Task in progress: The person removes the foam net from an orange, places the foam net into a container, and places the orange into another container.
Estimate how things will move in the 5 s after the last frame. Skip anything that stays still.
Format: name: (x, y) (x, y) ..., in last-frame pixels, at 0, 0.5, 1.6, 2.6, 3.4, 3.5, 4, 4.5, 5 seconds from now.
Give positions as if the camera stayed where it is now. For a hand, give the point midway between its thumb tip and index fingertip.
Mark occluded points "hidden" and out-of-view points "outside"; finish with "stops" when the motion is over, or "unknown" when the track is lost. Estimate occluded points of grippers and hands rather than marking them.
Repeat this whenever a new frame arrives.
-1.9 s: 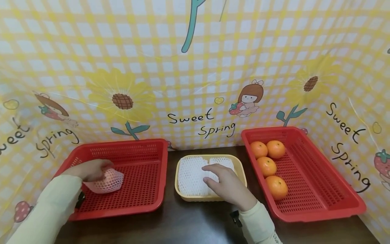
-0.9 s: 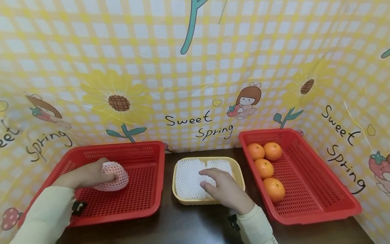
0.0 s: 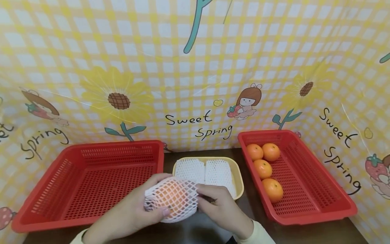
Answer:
orange: (171, 199) (184, 201) (202, 201) (203, 195) (195, 201) (195, 201) (211, 198) (276, 149) (283, 157)
white foam net: (172, 200) (185, 202) (194, 205) (187, 198) (181, 200) (181, 200) (176, 199) (174, 201) (174, 206)
left hand: (166, 192) (178, 193) (183, 194) (176, 190) (170, 188) (170, 188) (164, 189) (161, 190) (161, 193)
right hand: (184, 194) (192, 195) (191, 201) (199, 181) (186, 198) (186, 200) (203, 195) (265, 147) (271, 154)

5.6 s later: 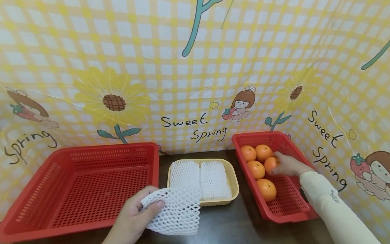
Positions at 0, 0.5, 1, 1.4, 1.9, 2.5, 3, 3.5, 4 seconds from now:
white foam net: (172, 211) (172, 211) (174, 211) (176, 212) (192, 225) (201, 226) (219, 199) (217, 177) (215, 177)
left hand: (159, 198) (159, 199) (161, 198) (163, 200) (180, 205) (196, 204) (200, 182) (201, 169) (199, 167)
right hand: (263, 163) (263, 165) (263, 164) (263, 164) (239, 165) (200, 234) (213, 184) (220, 165) (218, 165)

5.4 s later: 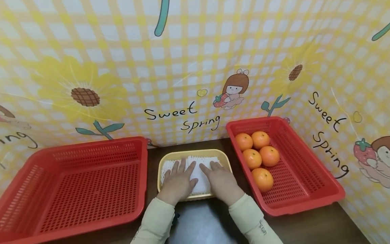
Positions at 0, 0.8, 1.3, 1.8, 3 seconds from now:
right hand: (200, 172) (199, 171) (194, 174) (190, 175) (190, 174)

